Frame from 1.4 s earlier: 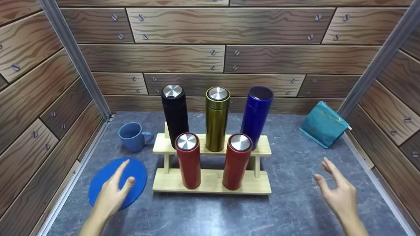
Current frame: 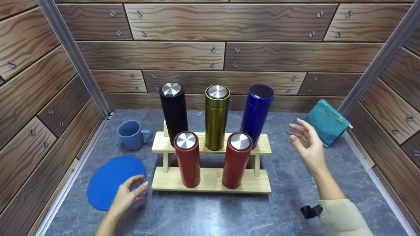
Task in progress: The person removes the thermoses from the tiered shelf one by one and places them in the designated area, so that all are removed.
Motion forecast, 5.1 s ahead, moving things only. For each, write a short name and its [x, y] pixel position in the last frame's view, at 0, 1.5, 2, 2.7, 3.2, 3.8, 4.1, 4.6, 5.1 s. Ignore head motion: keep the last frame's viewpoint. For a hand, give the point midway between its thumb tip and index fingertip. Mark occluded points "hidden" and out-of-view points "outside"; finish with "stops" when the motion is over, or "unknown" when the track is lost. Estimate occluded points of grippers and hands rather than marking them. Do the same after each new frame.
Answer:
blue thermos: [256, 114] [256, 114] [256, 114] [269, 115] [287, 118] [307, 123] [307, 127] [299, 134] [290, 143]
left hand: [155, 180] [163, 182] stops
right hand: [297, 131] [267, 115] [265, 115] [277, 116] [296, 118] [315, 123] [315, 127] [308, 133] [299, 141]

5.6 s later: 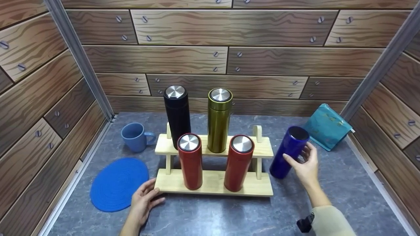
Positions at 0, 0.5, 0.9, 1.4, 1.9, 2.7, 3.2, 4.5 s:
right hand: [298, 151] [298, 152] [306, 153] [323, 151] [327, 143] [293, 129] [270, 123] [234, 107]

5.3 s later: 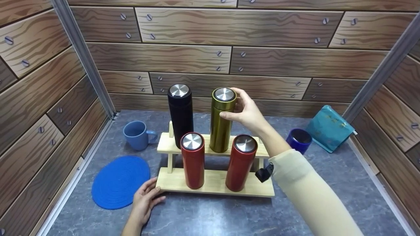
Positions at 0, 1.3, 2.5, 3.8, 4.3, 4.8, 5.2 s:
gold thermos: [222, 120] [252, 119] [283, 136] [305, 163] [318, 164] [322, 159] [315, 157]
right hand: [230, 106] [262, 107] [297, 121] [323, 151] [335, 153] [338, 149] [333, 148]

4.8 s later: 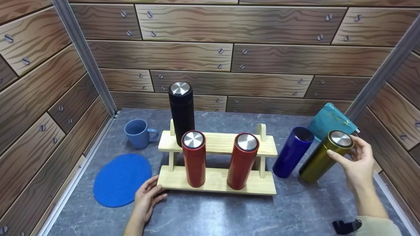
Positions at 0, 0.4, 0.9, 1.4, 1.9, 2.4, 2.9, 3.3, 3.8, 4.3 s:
gold thermos: [325, 157] [316, 155] [316, 154] [315, 153] [315, 159] stops
right hand: [341, 147] [336, 146] [331, 145] [330, 145] [337, 150] [343, 155] [343, 154] [336, 149] [321, 141] [301, 131]

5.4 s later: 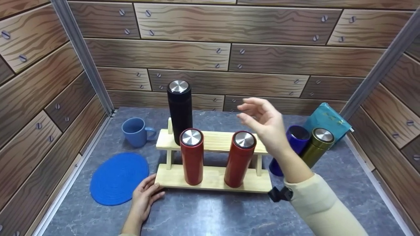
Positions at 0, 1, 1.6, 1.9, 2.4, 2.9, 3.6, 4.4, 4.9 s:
black thermos: [180, 111] [180, 111] [179, 112] [179, 112] [178, 112] [189, 109] [209, 111] [240, 113] [257, 119]
right hand: [248, 113] [203, 101] [190, 94] [186, 95] [184, 97] [196, 92] [217, 93] [252, 96] [270, 102]

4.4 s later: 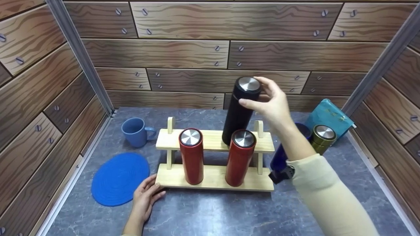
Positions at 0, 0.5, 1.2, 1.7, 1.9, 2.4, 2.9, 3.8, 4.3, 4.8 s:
black thermos: [240, 111] [258, 117] [277, 127] [289, 138] [290, 143] [296, 152] [310, 159] [340, 160] [338, 157] [335, 154]
right hand: [251, 94] [270, 100] [291, 110] [305, 121] [306, 126] [313, 136] [325, 144] [358, 148] [355, 143] [351, 140]

